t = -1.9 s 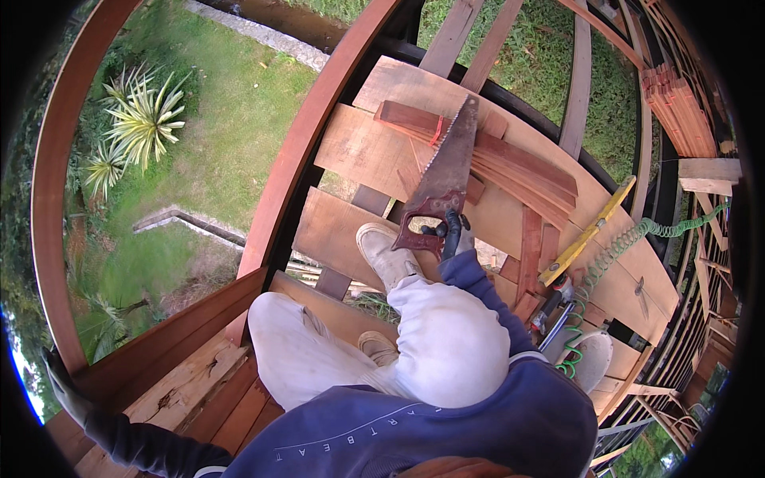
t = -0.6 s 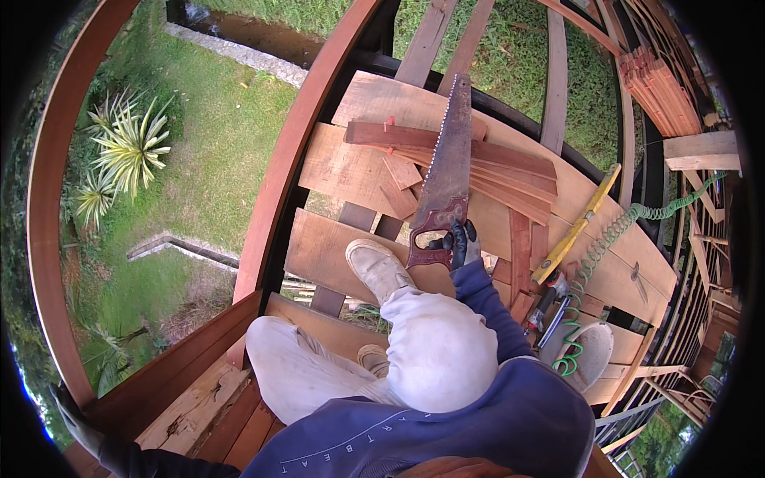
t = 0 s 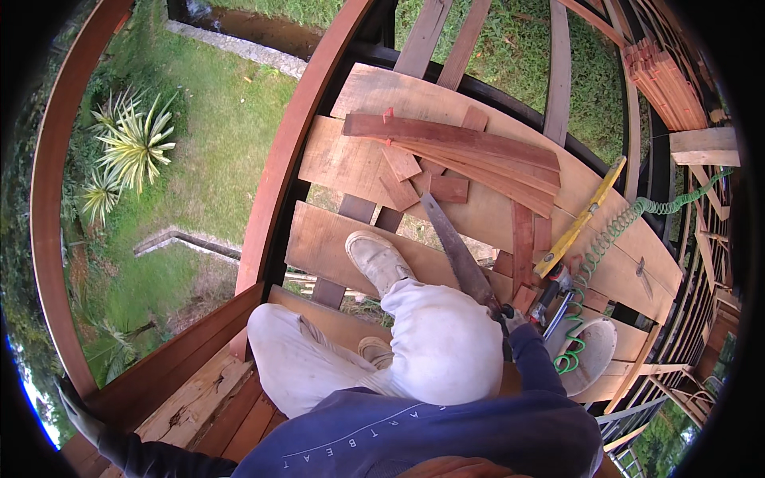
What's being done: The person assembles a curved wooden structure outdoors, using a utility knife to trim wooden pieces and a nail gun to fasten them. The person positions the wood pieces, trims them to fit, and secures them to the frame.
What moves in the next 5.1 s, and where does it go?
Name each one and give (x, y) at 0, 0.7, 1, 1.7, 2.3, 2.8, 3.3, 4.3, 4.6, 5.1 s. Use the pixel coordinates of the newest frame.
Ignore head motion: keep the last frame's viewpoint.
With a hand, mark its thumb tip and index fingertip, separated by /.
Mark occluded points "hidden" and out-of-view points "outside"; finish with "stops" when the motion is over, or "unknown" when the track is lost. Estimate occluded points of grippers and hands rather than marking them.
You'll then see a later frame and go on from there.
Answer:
hand saw: (466, 265) (480, 283) stops
reddish-brown wooden plank: (454, 135) (407, 135) (388, 105) (67, 391) (133, 352) (152, 355) (129, 357) (118, 403) (115, 409) (114, 415)
left hand: (61, 388)/(56, 376) (70, 397)/(64, 382) (73, 393)/(65, 378) (69, 410)/(62, 393) (96, 413)/(74, 398) (95, 410)/(75, 401) (101, 402)/(76, 392) (106, 396)/(75, 391) stops
right hand: (499, 314)/(501, 312) (443, 154)/(438, 117) (461, 124)/(452, 100) (136, 291)/(124, 276) (175, 297)/(168, 285) (170, 304)/(163, 285) (177, 300)/(169, 287) (183, 295)/(181, 281) (176, 302)/(174, 290) (176, 309)/(172, 301)

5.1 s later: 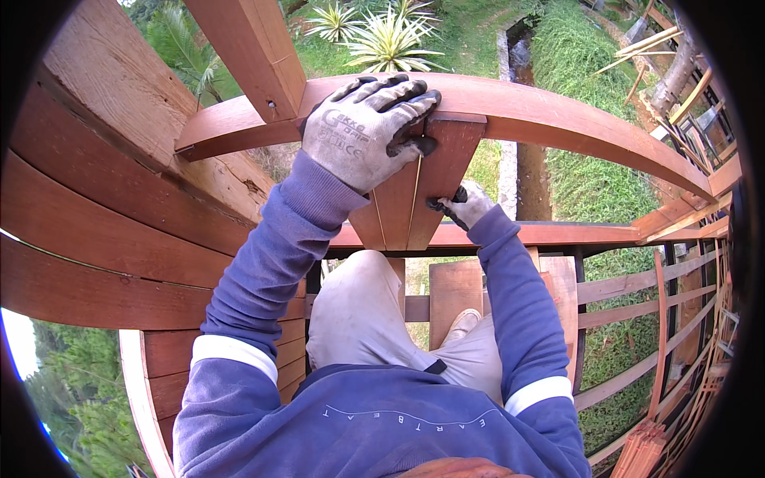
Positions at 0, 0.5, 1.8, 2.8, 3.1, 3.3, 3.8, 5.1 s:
reddish-brown wooden plank: (443, 172) (445, 171) (418, 182) (418, 193) (421, 198) (424, 199) (437, 207) (453, 189)
pneumatic nail gun: hidden hidden hidden (470, 465) (478, 464) (487, 473) (580, 442) (512, 310)
left hand: (420, 141)/(433, 95) (420, 140)/(432, 91) (375, 86)/(392, 48) (381, 93)/(402, 45) (369, 103)/(395, 50) (368, 106)/(399, 51) (385, 119)/(418, 56) (446, 137)/(450, 60)
right hand: (440, 202)/(440, 195) (440, 201)/(439, 191) (573, 372)/(578, 368) (458, 455)/(462, 469) (464, 462)/(463, 477) (472, 470)/outside (547, 443)/(561, 447) (503, 352)/(546, 313)

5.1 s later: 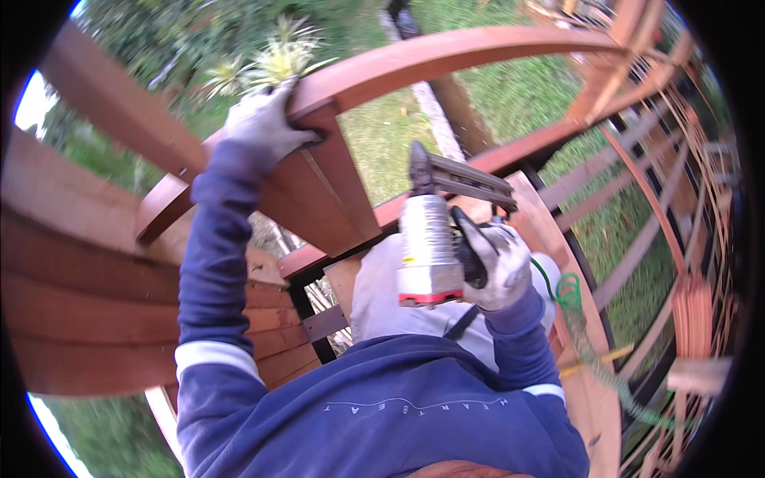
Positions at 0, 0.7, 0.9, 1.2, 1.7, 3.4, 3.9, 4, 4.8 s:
pneumatic nail gun: (435, 233) (471, 163) (373, 186) (389, 181) (423, 213) (394, 247) (400, 246) (396, 247) (404, 237)
right hand: (457, 274)/(460, 218) (391, 218)/(384, 162) (391, 218)/(387, 164) (397, 220)/(407, 166) (436, 244)/(438, 208) (404, 259)/(403, 258) (405, 259)/(406, 256) (405, 258)/(406, 256) (416, 245)/(406, 235)

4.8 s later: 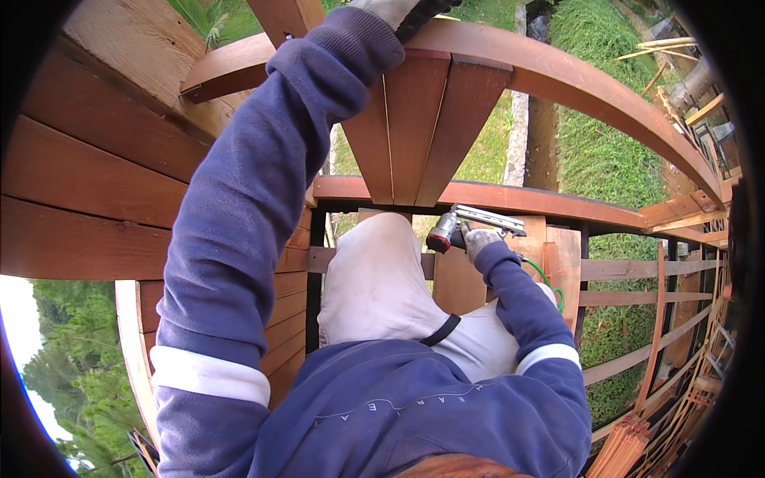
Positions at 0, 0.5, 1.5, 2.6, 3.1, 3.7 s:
pneumatic nail gun: (464, 227) (491, 211) (555, 253) hidden hidden hidden
left hand: outside (450, 10)/outside outside outside (467, 31)/(451, 18) (486, 42)/(459, 20)
right hand: (470, 241)/(466, 226) (483, 261)/(525, 208) (546, 294)/(585, 258) (488, 436)/(488, 449) (532, 373)/(557, 369) (525, 366)/(543, 365)

